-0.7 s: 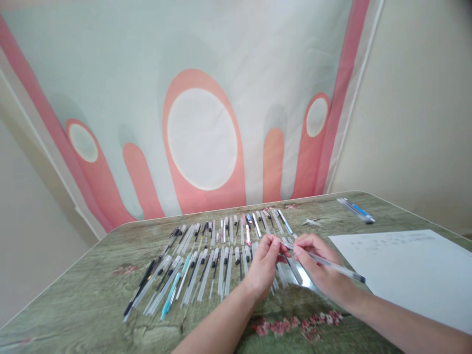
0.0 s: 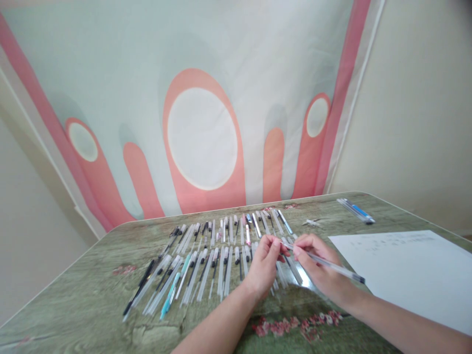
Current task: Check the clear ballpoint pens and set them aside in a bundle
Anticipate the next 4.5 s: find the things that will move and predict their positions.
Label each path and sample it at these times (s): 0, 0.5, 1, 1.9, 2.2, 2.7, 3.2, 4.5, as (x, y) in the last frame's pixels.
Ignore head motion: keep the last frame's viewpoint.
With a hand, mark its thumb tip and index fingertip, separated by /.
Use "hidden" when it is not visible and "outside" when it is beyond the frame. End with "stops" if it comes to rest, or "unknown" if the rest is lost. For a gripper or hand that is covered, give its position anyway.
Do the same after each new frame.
clear ballpoint pen with black end: (324, 262) (324, 263) (324, 263) (324, 246) (331, 216) (323, 222) (317, 225) (310, 265)
clear pen cap: (310, 222) (310, 222) (310, 222) (310, 222) (310, 222) (312, 221) (299, 221) (277, 241)
left hand: (278, 241)/(281, 248) (278, 242)/(281, 249) (278, 241)/(281, 248) (271, 237)/(275, 243) (270, 238)/(275, 245) (271, 240)/(277, 247) (277, 240)/(275, 238) (277, 241)/(276, 236)
right hand: (298, 249)/(299, 252) (297, 250)/(299, 254) (297, 250)/(299, 253) (301, 234)/(297, 231) (319, 214)/(317, 210) (315, 224)/(315, 218) (305, 224)/(305, 221) (294, 259)/(290, 255)

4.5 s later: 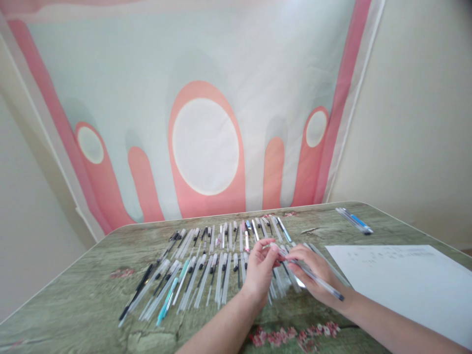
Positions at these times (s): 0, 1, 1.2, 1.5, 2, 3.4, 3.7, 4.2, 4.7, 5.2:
clear ballpoint pen with black end: (308, 273) (286, 254) (285, 255) (285, 256) (287, 253) (350, 217) (349, 217) (350, 217) (351, 215) (347, 213)
clear pen cap: (276, 248) (262, 242) (261, 242) (261, 244) (261, 241) hidden hidden hidden hidden hidden
left hand: (276, 248)/(275, 243) (277, 249)/(257, 234) (276, 249)/(258, 237) (274, 250)/(257, 238) (273, 247)/(257, 235) (295, 278)/(302, 265) (294, 278)/(305, 267) (295, 278)/(307, 273) (300, 281)/(313, 278) (302, 283)/(315, 280)
right hand: (293, 267)/(288, 262) (293, 266)/(283, 253) (293, 268)/(281, 254) (292, 268)/(280, 253) (290, 265)/(279, 251) (355, 226)/(360, 230) (354, 225)/(359, 229) (355, 224)/(361, 226) (356, 223)/(360, 225) (349, 225)/(351, 224)

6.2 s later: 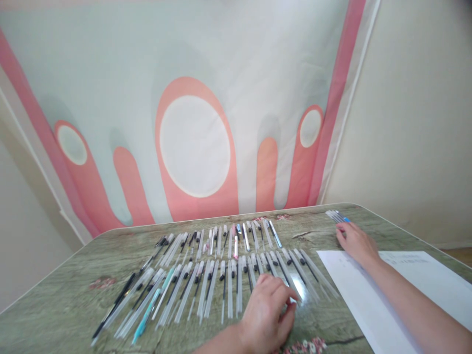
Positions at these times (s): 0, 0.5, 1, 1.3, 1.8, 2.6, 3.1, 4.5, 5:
light blue and white pen: (275, 233) (275, 233) (275, 233) (274, 234) (284, 229) (275, 239) (275, 244) (274, 244) (260, 249)
left hand: (291, 308)/(299, 306) (293, 309)/(299, 309) (290, 310)/(298, 309) (289, 309)/(296, 309) (287, 307)/(296, 305) (264, 228)/(264, 228) (244, 221)/(244, 225) (258, 231)/(262, 230) (255, 232)/(258, 235)
right hand: (340, 231)/(338, 228) (344, 230)/(341, 227) (282, 229)/(284, 224) (273, 232)/(275, 224) (283, 230)/(282, 227) (270, 238)/(269, 238) (272, 245)/(273, 245) (272, 245)/(270, 246) (277, 232)/(277, 236)

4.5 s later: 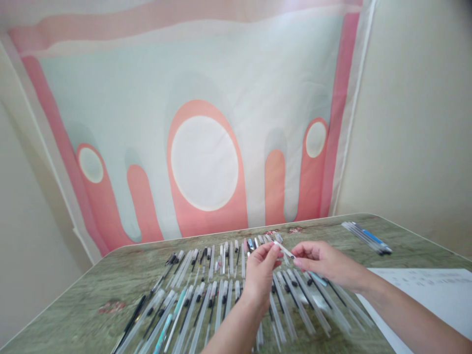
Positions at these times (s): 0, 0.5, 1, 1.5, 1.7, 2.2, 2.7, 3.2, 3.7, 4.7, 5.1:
light blue and white pen: (301, 264) (284, 268) (285, 272) (285, 273) (287, 276) (288, 276) (285, 277) (283, 275) (280, 273) stops
small metal pen tip cone: hidden hidden (283, 236) (286, 239) (289, 238) (296, 235) (294, 244) (297, 249) (299, 249) (299, 251) (297, 255)
left hand: (278, 247)/(281, 246) (273, 248)/(277, 252) (277, 250)/(279, 253) (278, 251)/(281, 255) (286, 253)/(290, 258) (294, 256)/(299, 258) (295, 257)/(300, 260) (296, 260)/(300, 261) stops
right hand: (295, 263)/(292, 263) (296, 247)/(296, 252) (284, 240)/(281, 240) (287, 240)/(287, 243) (291, 235)/(292, 238) (300, 233)/(298, 229) (296, 242)/(293, 238) (300, 249)/(294, 245) (302, 252)/(296, 247) (300, 255)/(296, 253) (298, 257)/(301, 256)

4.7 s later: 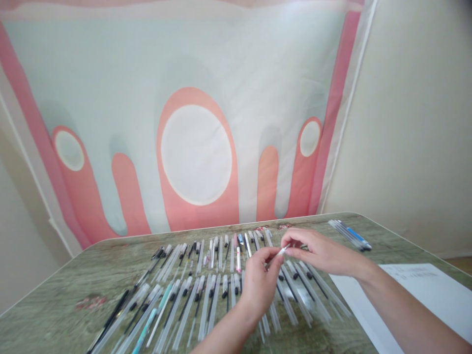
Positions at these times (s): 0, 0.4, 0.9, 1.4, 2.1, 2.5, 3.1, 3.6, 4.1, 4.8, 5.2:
light blue and white pen: (266, 266) (266, 266) (264, 267) (262, 264) (277, 267) (287, 276) (386, 255) (363, 261) stops
left hand: (282, 256)/(286, 255) (283, 258)/(286, 256) (283, 259)/(285, 257) (280, 258)/(284, 256) (263, 239)/(267, 244) (277, 251)/(280, 256) (325, 319)/(329, 319) (324, 326)/(338, 321) stops
right hand: (288, 251)/(284, 249) (286, 253)/(289, 252) (286, 253)/(293, 261) (287, 254)/(290, 258) (285, 257)/(267, 249) (286, 270)/(279, 267) (358, 253)/(358, 257) (342, 263)/(347, 270) stops

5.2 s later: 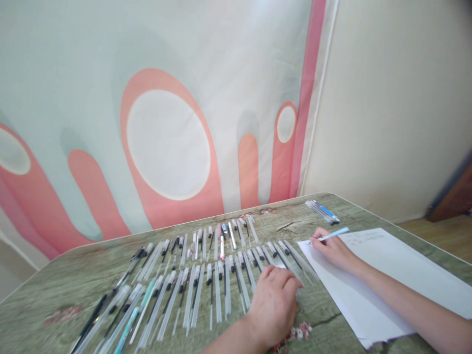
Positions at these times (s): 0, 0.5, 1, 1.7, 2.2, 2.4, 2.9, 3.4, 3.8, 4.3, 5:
light blue and white pen: (329, 236) (334, 235) (268, 221) (258, 221) (273, 246) (270, 252) (280, 270) (276, 267) (272, 263) (261, 253) (254, 250)
small pink-tinted pen cap: hidden hidden hidden (253, 216) (251, 237) (250, 239) (237, 236) (242, 239) (245, 237) (237, 233) (233, 233)
left hand: (293, 296)/(304, 289) (291, 296)/(303, 289) (289, 296)/(299, 287) (285, 293)/(294, 283) (252, 241)/(249, 234) (250, 239)/(253, 240) (231, 231)/(236, 238) (237, 233)/(242, 240) (246, 237)/(246, 237) (241, 236)/(234, 231) (243, 239)/(230, 230)
right hand: (312, 239)/(317, 245) (314, 235)/(312, 239) (261, 220)/(259, 218) (256, 221)/(253, 218) (256, 240)/(254, 230) (255, 243)/(252, 236) (261, 257)/(251, 250) (259, 258)/(257, 256) (259, 255)/(256, 253) (258, 257)/(252, 251) (258, 258)/(247, 246)

